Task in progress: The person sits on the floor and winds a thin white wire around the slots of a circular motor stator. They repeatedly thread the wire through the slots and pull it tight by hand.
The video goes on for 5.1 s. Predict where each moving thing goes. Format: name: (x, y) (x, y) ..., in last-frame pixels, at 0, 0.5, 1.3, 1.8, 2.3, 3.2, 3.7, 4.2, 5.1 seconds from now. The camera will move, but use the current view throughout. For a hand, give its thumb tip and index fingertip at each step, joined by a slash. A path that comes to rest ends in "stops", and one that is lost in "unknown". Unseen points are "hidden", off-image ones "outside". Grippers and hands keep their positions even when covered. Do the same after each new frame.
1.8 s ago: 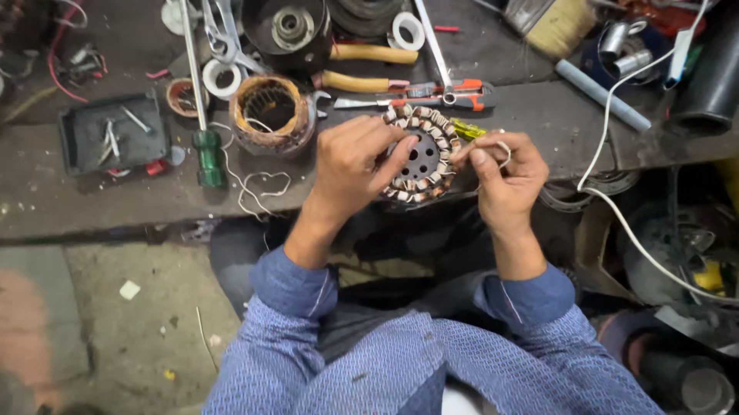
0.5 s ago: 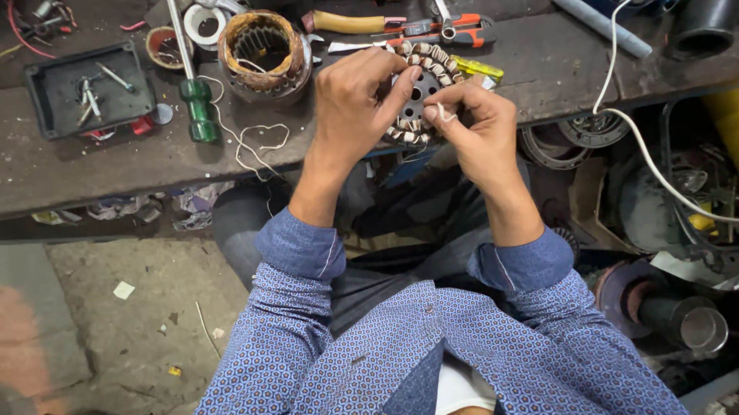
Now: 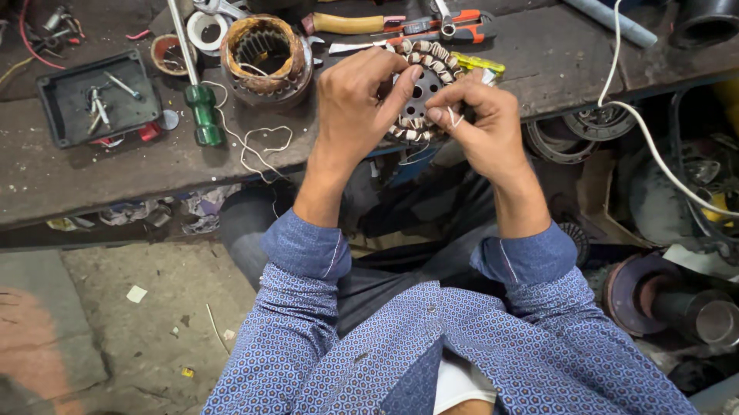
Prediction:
thin white wire: (453, 119) (448, 108) (426, 148) (419, 148) (415, 142) (416, 156) (422, 190) (451, 121) (403, 188)
left hand: (417, 69)/(403, 71) (418, 70)/(404, 73) (427, 163)/(423, 123) (409, 147)/(411, 136) (409, 144)/(412, 130) (429, 121)/(434, 83) (457, 133)/(459, 81) (452, 133)/(456, 70) (421, 113)/(429, 100)
right hand: (431, 112)/(433, 106) (436, 113)/(434, 110) (450, 156)/(455, 149) (433, 147)/(425, 152) (435, 140)/(422, 149) (436, 160)/(436, 169) (422, 255)/(423, 248) (404, 178)/(407, 147) (396, 263)/(398, 261)

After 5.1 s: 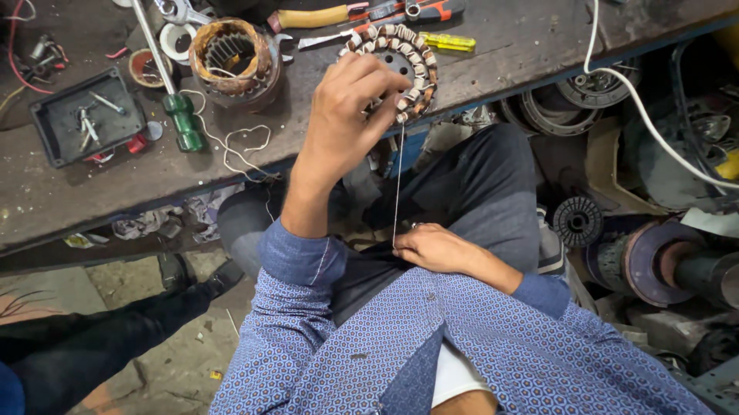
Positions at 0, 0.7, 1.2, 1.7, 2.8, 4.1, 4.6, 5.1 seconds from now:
thin white wire: (400, 179) (393, 173) (422, 180) (421, 172) (417, 170) (429, 201) (515, 175) (414, 171)
left hand: (398, 99)/(403, 85) (401, 119)/(397, 111) (393, 123)/(398, 111) (395, 123)/(398, 112) (397, 132)/(396, 119) (433, 142)/(417, 131) (489, 225)/(480, 229) (407, 135)/(401, 106)
right hand: (398, 255)/(401, 252) (400, 232)/(402, 224) (512, 279)/(492, 297) (483, 200)/(487, 226) (445, 178)/(454, 203) (471, 211)/(463, 227) (548, 133)/(523, 130) (446, 186)/(452, 171)

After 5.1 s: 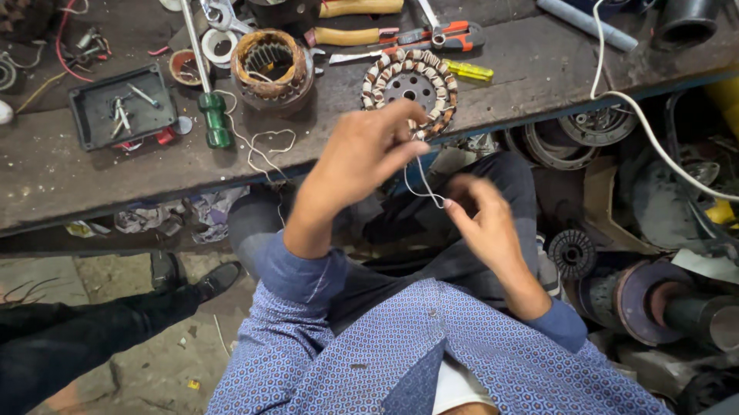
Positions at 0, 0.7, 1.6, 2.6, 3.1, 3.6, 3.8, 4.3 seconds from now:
thin white wire: (425, 184) (448, 183) (416, 150) (415, 142) stops
left hand: (425, 149)/(421, 122) (464, 162)/(481, 100) (424, 101)/(418, 67) (420, 110)/(415, 101) (426, 105)/(417, 88) (414, 110)/(412, 95) (418, 114)/(412, 102) (422, 122)/(419, 110)
right hand: (453, 201)/(459, 188) (489, 143)/(492, 143) (460, 92)/(454, 84) (437, 100)/(441, 90) (454, 80)/(458, 72) (429, 100)/(426, 92) (427, 99)/(426, 90) (431, 103)/(438, 91)

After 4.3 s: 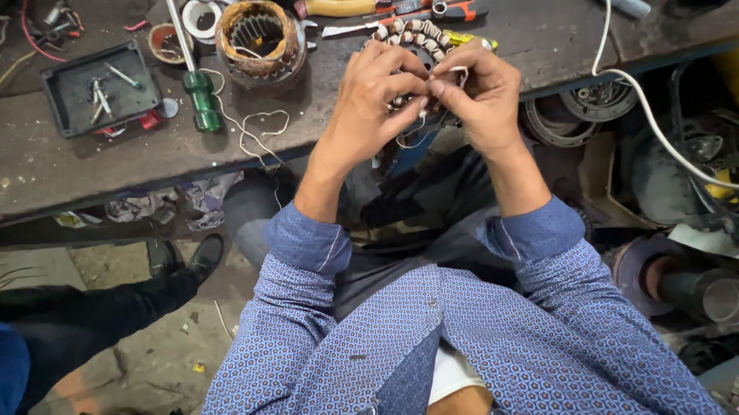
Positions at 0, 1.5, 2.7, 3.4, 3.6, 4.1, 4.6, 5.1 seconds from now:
thin white wire: (418, 127) (437, 90) (432, 82) (423, 125) (427, 124) (425, 119) (425, 149) (428, 169)
left hand: (424, 106)/(421, 93) (418, 85)/(412, 77) (422, 97)/(416, 85) (425, 105)/(417, 94) (425, 111)/(415, 101) (428, 125)/(416, 110) (433, 122)/(431, 111) (413, 140)/(428, 123)
right hand: (434, 85)/(441, 73) (425, 90)/(434, 89) (427, 100)/(434, 93) (436, 137)/(446, 124) (429, 135)/(435, 124) (432, 156)/(437, 153) (433, 156)/(437, 146) (429, 157)/(426, 149)

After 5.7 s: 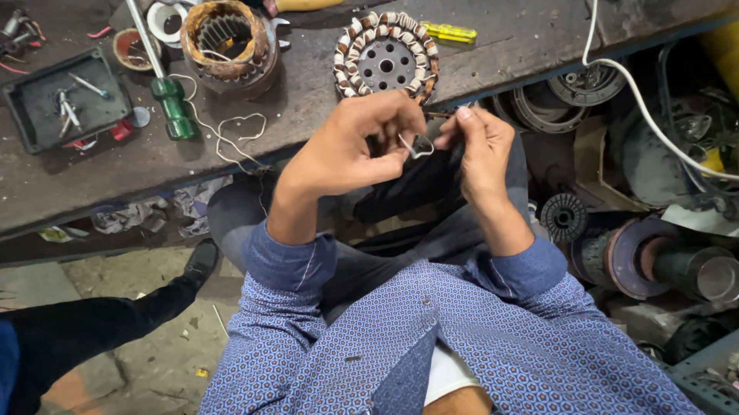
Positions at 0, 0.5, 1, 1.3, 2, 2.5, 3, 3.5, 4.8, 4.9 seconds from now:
round motor stator with white-wrapped coils: (386, 63) (391, 54) (388, 60) (389, 54) (391, 58) (393, 64) (403, 58) (390, 54) stops
thin white wire: (418, 150) (417, 148) (416, 108) (408, 143) (402, 169) (397, 162) (401, 150) (402, 148) (423, 120) (419, 116)
left hand: (404, 155)/(417, 132) (415, 93)/(410, 72) (412, 91)/(411, 60) (401, 78)/(390, 49) (403, 111)/(413, 88) (400, 116)/(394, 104) (413, 113)/(413, 101) (404, 111)/(401, 91) (397, 111)/(390, 99) (397, 110)/(391, 96)
right hand: (465, 109)/(447, 129) (432, 198)/(434, 196) (399, 161)/(400, 124) (416, 166)/(418, 181) (407, 214)/(412, 213) (415, 204)/(417, 203) (402, 193)/(406, 173) (402, 168)/(394, 166) (467, 148)/(464, 158) (472, 141)/(466, 147)

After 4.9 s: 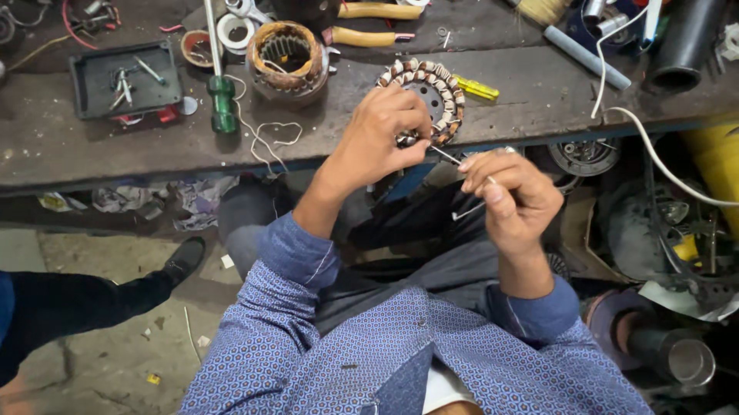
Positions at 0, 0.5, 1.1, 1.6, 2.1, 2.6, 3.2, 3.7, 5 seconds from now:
thin white wire: (447, 157) (533, 184) (440, 207) (437, 157) (437, 156) (436, 159) (435, 157) (442, 152) (465, 188)
left hand: (424, 149)/(421, 136) (501, 212)/(496, 171) (467, 179)/(457, 177) (485, 199)/(484, 127) (493, 255)/(505, 143) (491, 252)/(497, 136) (488, 237)/(481, 124) (484, 245)/(496, 129) (466, 163)/(485, 126)
right hand: (490, 185)/(482, 189) (543, 197)/(599, 136) (451, 222)/(447, 217) (458, 203)/(466, 187) (472, 196)/(483, 186) (462, 200)/(470, 192) (453, 192)/(461, 180) (450, 186)/(464, 186) (462, 196)/(480, 174)

